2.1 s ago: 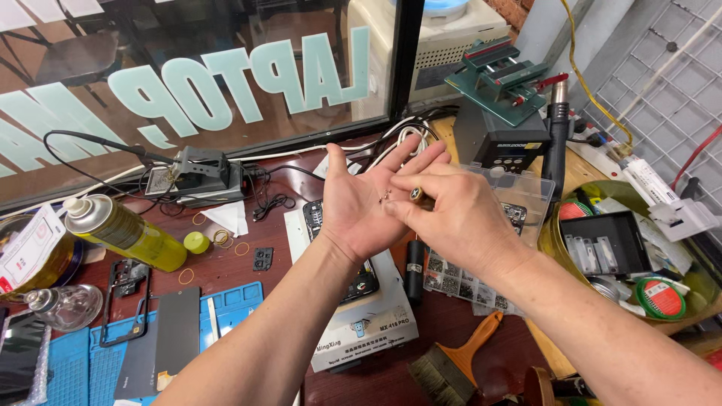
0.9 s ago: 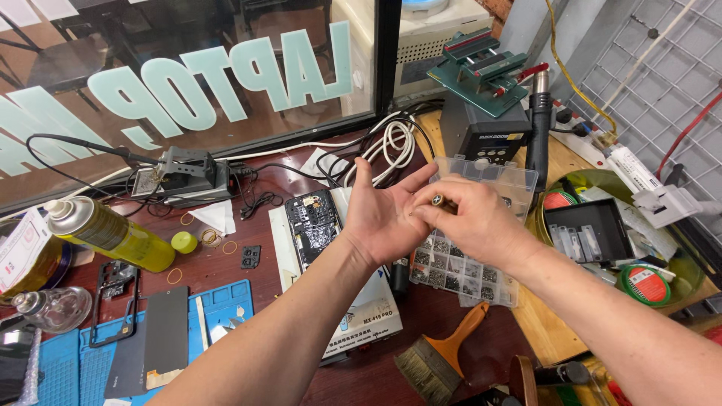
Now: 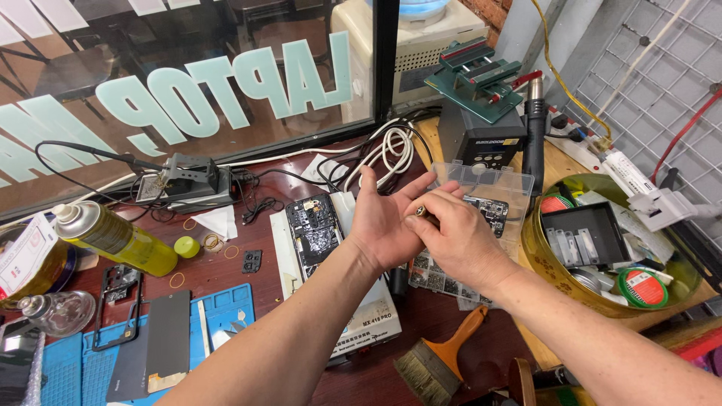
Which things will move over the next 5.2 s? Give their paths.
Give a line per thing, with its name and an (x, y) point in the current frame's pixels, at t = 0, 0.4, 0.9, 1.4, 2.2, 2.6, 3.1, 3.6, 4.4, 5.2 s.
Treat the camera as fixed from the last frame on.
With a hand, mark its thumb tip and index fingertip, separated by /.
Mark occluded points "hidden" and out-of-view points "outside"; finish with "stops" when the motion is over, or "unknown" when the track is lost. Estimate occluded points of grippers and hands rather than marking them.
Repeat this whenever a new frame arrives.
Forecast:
brass precision screwdriver: (425, 214) (427, 210) (457, 251) (438, 263) (488, 228) (469, 229) (465, 239) (471, 238) (438, 120) (313, 127)
left hand: (355, 166)/(440, 171) (388, 161)/(444, 180) (388, 194)/(401, 200) (395, 204)/(403, 209) (398, 205)/(404, 211) (398, 207)/(407, 212) (399, 210)/(410, 214) (399, 214)/(414, 221) (351, 184)/(369, 156) (219, 157)/(303, 143)
right hand: (410, 220)/(413, 215) (423, 215)/(428, 207) (447, 258)/(451, 259) (433, 269)/(430, 261) (498, 196)/(487, 225) (454, 234)/(453, 234) (466, 233)/(462, 239) (469, 232)/(463, 238) (438, 113)/(435, 109) (303, 129)/(314, 65)

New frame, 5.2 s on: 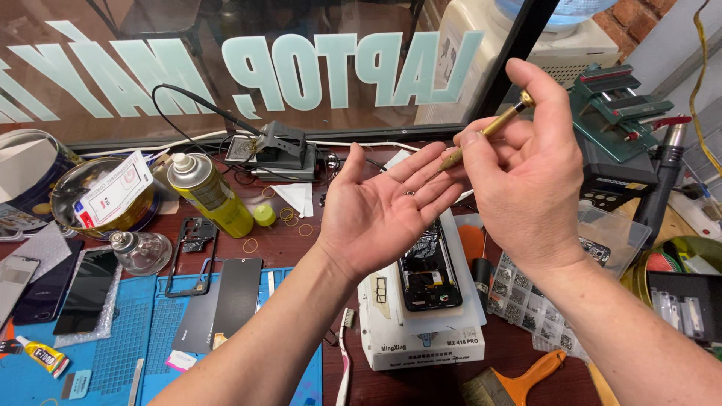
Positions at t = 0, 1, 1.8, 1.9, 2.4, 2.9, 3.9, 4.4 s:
brass precision screwdriver: (485, 133) (481, 152) (483, 171) (483, 169) (477, 171) (479, 170) (455, 173) (462, 177)
left hand: (353, 139)/(445, 143) (358, 144)/(454, 159) (387, 205)/(384, 214) (391, 207)/(387, 215) (398, 206)/(392, 217) (396, 210)/(391, 217) stops
right hand: (472, 134)/(512, 68) (472, 152)/(502, 99) (470, 172)/(493, 150) (470, 172)/(494, 148) (465, 173)/(488, 145) (465, 172)/(488, 144) (448, 176)/(459, 154) (450, 178)/(463, 157)

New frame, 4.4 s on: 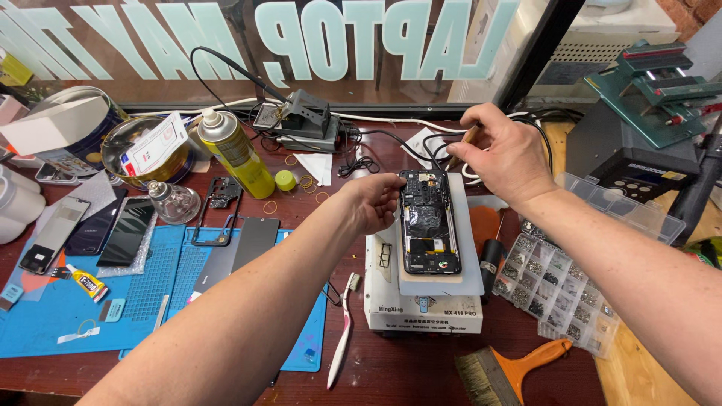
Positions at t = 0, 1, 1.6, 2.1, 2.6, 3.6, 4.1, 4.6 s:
brass precision screwdriver: (464, 144) (447, 153) (447, 151) (443, 154) (490, 106) (424, 144) (358, 179) (386, 178)
left hand: (404, 180)/(392, 189) (403, 181)/(393, 190) (401, 181)/(390, 192) (402, 182)/(390, 192) (306, 140)/(389, 139) (294, 123)/(402, 118) (290, 120)/(394, 109) (291, 118)/(403, 113)
right hand: (451, 145)/(466, 124) (450, 150)/(453, 138) (445, 148)/(456, 132) (449, 145)/(444, 123) (500, 94)/(493, 96) (417, 146)/(421, 80) (370, 203)/(355, 154) (375, 185)/(370, 161)

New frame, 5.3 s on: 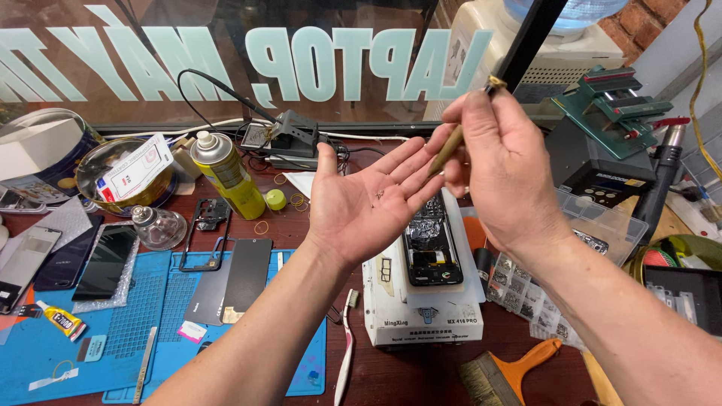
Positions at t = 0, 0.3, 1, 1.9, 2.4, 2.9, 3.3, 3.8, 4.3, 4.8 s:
brass precision screwdriver: (457, 135) (413, 185) (428, 180) (438, 154) (453, 145) (470, 133) (472, 134) (477, 134) (462, 140) (437, 156)
bunch of tiny screws: (378, 197) (379, 203) (375, 198) (384, 203) (382, 209) (383, 215) (383, 221) (384, 227) (384, 219) (389, 212)
left hand: (315, 143)/(421, 139) (317, 140)/(423, 139) (314, 132)/(430, 125) (322, 145)/(428, 143) (354, 138)/(431, 149) (403, 164)/(421, 167) (394, 161)/(417, 168) (382, 160)/(427, 166) (387, 169)/(423, 155) (371, 155)/(437, 152)
right hand: (477, 100)/(449, 122) (403, 165)/(392, 177) (428, 152)/(423, 171) (425, 157)/(461, 97) (438, 144)/(477, 97) (451, 132)/(499, 86) (453, 132)/(503, 85) (457, 134)/(509, 86) (445, 142)/(490, 86) (419, 161)/(454, 99)

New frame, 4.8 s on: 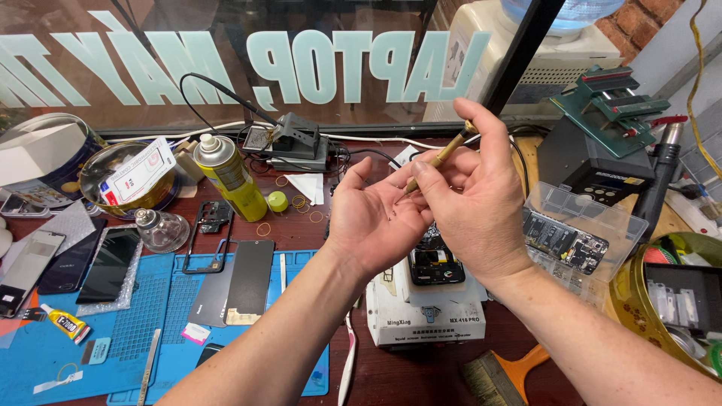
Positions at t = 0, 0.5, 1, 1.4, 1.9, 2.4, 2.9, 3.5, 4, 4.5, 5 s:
brass precision screwdriver: (439, 159) (480, 139) (477, 141) (478, 143) (475, 152) (472, 160) (487, 155) (479, 174) (476, 181) (465, 181) (460, 190)
bunch of tiny screws: (391, 214) (385, 229) hidden hidden hidden hidden (386, 241) (377, 236) (375, 237) hidden hidden
left hand: (373, 158)/(438, 154) (403, 169)/(428, 165) (405, 172)/(419, 174) (405, 174)/(421, 176) (413, 182)/(427, 187) (415, 188)/(428, 195) (399, 188)/(417, 196) (381, 196)/(406, 196) (380, 199)/(403, 199) stops
right hand: (421, 164)/(456, 102) (463, 136)/(507, 95) (461, 138)/(505, 100) (462, 141)/(508, 101) (454, 154)/(506, 99) (452, 164)/(498, 110) (471, 157)/(517, 116) (468, 184)/(485, 141) (463, 190)/(483, 147) (455, 182)/(463, 152) (457, 184)/(456, 173)

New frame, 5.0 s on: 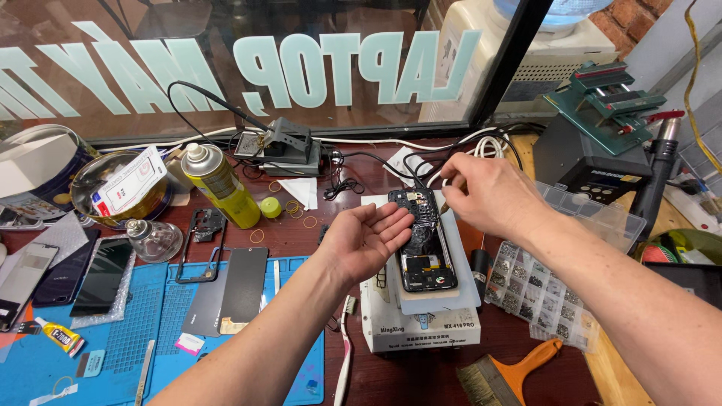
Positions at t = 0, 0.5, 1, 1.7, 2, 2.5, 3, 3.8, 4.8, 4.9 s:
brass precision screwdriver: (453, 195) (453, 197) (451, 201) (436, 173) (450, 178) (501, 162) (501, 158) (455, 170) (478, 171) (478, 171)
bunch of tiny screws: hidden hidden (357, 241) (357, 230) (367, 232) (390, 245) (388, 237) (385, 224) hidden hidden
left hand: (372, 207)/(395, 205) (370, 208)/(394, 207) (332, 190)/(394, 193) (309, 150)/(425, 169) (318, 154)/(431, 172) (407, 187)/(435, 177) (416, 182)/(428, 182) (370, 158)/(443, 168) (406, 189)/(423, 190) (405, 190)/(422, 192)
right hand: (450, 190)/(450, 179) (452, 189)/(447, 178) (444, 194)/(446, 168) (422, 161)/(451, 104) (432, 168)/(453, 116) (492, 142)/(512, 123) (494, 142)/(518, 122) (440, 161)/(465, 127) (465, 156)/(495, 133) (465, 157)/(495, 133)

